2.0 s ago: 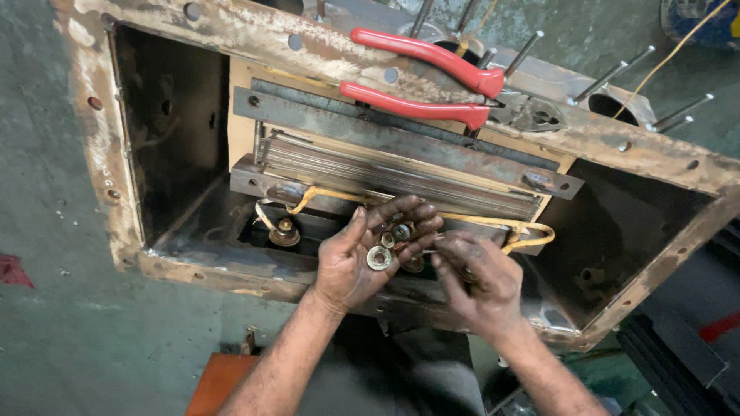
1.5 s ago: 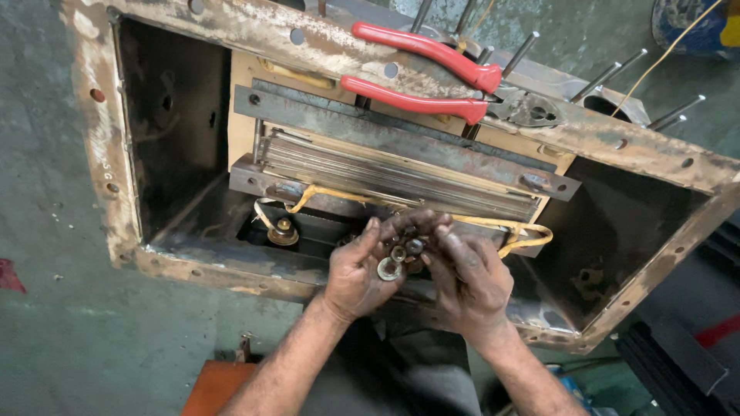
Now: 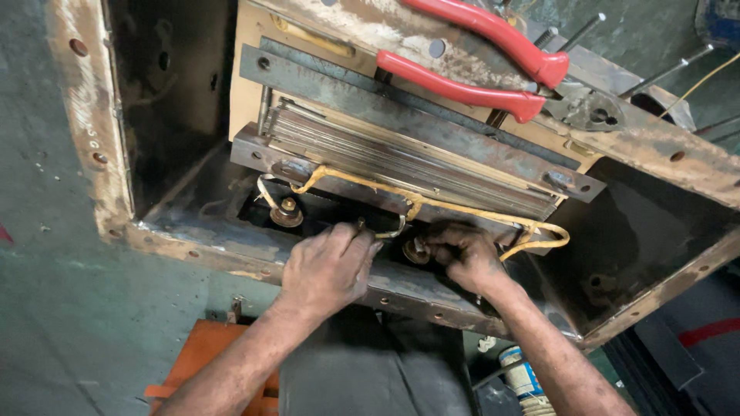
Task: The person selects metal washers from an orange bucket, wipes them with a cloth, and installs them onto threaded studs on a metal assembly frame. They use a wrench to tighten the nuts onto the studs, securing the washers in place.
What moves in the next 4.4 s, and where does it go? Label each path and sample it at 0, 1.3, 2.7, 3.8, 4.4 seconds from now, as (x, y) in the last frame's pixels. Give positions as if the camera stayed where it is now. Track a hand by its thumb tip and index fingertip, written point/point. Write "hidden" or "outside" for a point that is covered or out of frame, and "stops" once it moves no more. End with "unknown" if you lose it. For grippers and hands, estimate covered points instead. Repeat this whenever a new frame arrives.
right hand: (435, 251)/(426, 240) (421, 244)/(430, 238) (416, 240)/(426, 233) (418, 239)/(424, 230) (404, 240)/(420, 231)

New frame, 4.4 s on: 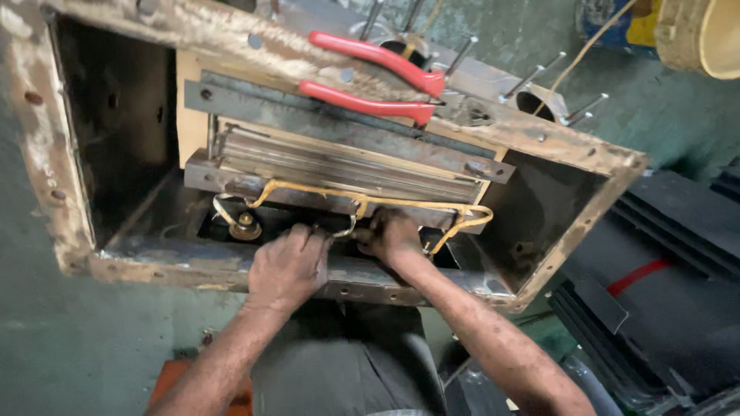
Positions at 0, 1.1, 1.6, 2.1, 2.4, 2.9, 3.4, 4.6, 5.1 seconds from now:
handful of nuts and washers: hidden hidden hidden hidden (292, 213) (339, 255) (320, 254) hidden hidden
flat silver washer: hidden hidden hidden hidden (286, 231) (329, 271) (417, 274) hidden hidden
left hand: (327, 246)/(320, 242) (323, 239)/(317, 229) (325, 231)/(318, 224) (326, 212)/(320, 207) (255, 187)/(308, 187) (297, 241)/(353, 221) (301, 235)/(334, 228) (325, 246)/(312, 235) (327, 245)/(312, 234)
right hand: (362, 241)/(376, 230) (361, 241)/(368, 232) (367, 228)/(370, 219) (358, 210)/(374, 201) (374, 246)/(382, 242) (325, 288)/(344, 273) (410, 287)/(416, 271) (455, 240)/(460, 233) (456, 241)/(459, 229)

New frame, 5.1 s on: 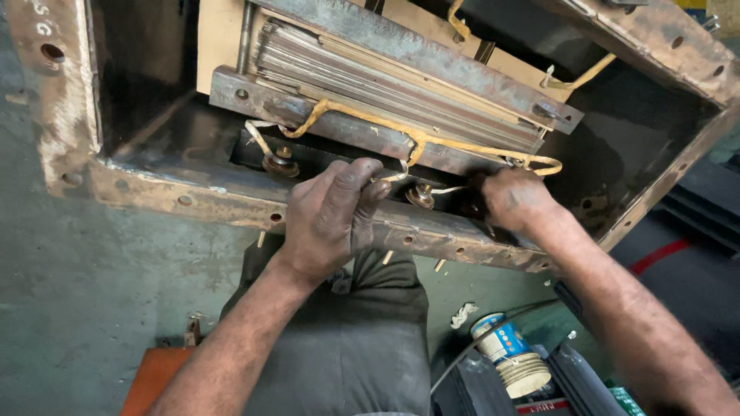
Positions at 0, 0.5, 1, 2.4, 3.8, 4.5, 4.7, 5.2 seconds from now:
small hex nut: hidden hidden hidden (417, 202) (472, 205) (476, 214) stops
left hand: (386, 183)/(378, 161) (385, 183)/(375, 164) (374, 179)/(367, 158) (358, 161)/(437, 160) (348, 185)/(337, 170) (357, 194)/(343, 182) stops
right hand: (491, 210)/(493, 196) (502, 205)/(485, 200) (495, 207)/(472, 197) (408, 231)/(433, 207) (483, 200)/(479, 188) (482, 215)/(481, 201) (488, 218)/(484, 205) (491, 219)/(484, 197)

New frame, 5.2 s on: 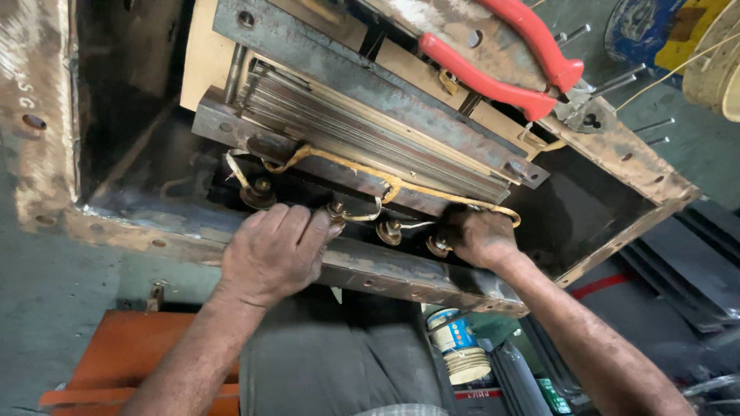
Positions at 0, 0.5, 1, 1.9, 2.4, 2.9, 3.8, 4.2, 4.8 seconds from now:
right hand: (456, 243)/(454, 220) (452, 242)/(453, 221) (448, 239)/(450, 219) (448, 226)/(461, 225) (446, 225)/(461, 221) (454, 235)/(452, 220) (447, 225)/(462, 223) (448, 226)/(465, 223) (451, 240)/(451, 228)

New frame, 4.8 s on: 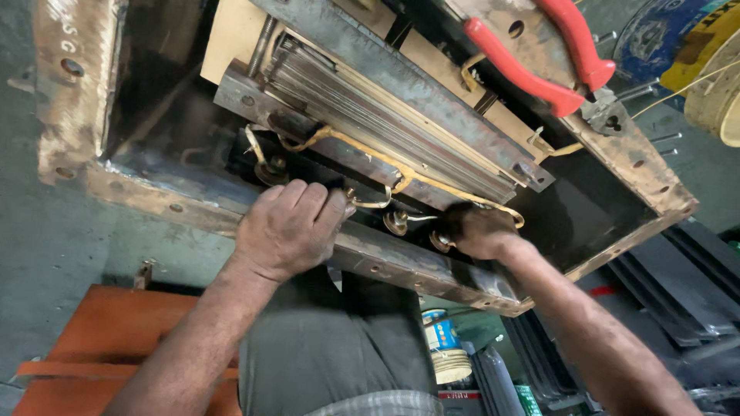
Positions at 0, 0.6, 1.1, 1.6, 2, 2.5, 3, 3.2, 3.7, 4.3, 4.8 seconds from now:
left hand: (347, 210)/(337, 198) (347, 209)/(336, 200) (347, 210)/(336, 200) (344, 208)/(335, 205) (343, 211)/(332, 205) (337, 214)/(325, 206) (334, 209)/(329, 205) (334, 214)/(329, 205) (337, 215)/(333, 206) (329, 196)/(315, 197) (313, 193)/(304, 185)
right hand: (451, 238)/(451, 226) (444, 226)/(450, 218) (454, 241)/(462, 237) (434, 237)/(454, 231) (454, 242)/(455, 240) (436, 240)/(447, 237) (408, 225)/(400, 209) (391, 211)/(384, 203) (387, 222)/(394, 220) (377, 206)/(381, 200) (481, 233)/(490, 226)

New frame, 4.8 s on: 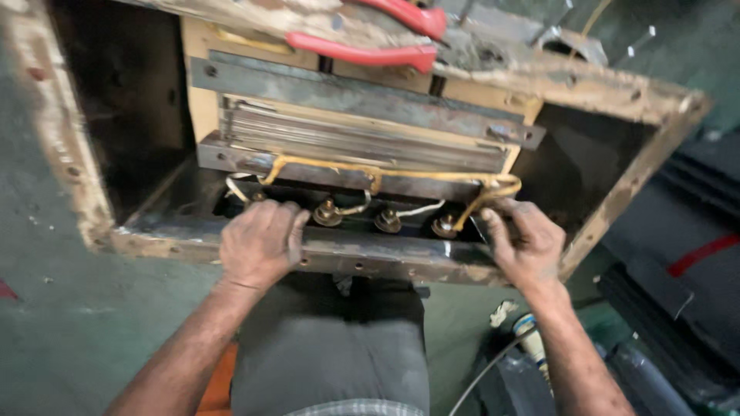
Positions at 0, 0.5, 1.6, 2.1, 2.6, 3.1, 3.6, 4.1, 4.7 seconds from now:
red-handled pliers: (399, 35) (399, 35) (399, 35) (543, 87) (409, 164) (415, 161) (457, 162) (528, 87) (516, 55)
left hand: (305, 215)/(294, 211) (288, 197)/(265, 210) (308, 199)/(291, 203) (332, 210)/(316, 214) (339, 217)/(324, 219) (334, 212)/(319, 218) (332, 210)/(315, 217) (323, 209)/(308, 213) (316, 204)/(302, 206)
right hand: (483, 209)/(489, 199) (447, 211)/(455, 207) (418, 137)/(446, 86) (535, 54)/outside (393, 165)/(406, 136) (420, 146)/(443, 115) (467, 154)/(499, 129) (468, 100)/(506, 12) (425, 77)/outside

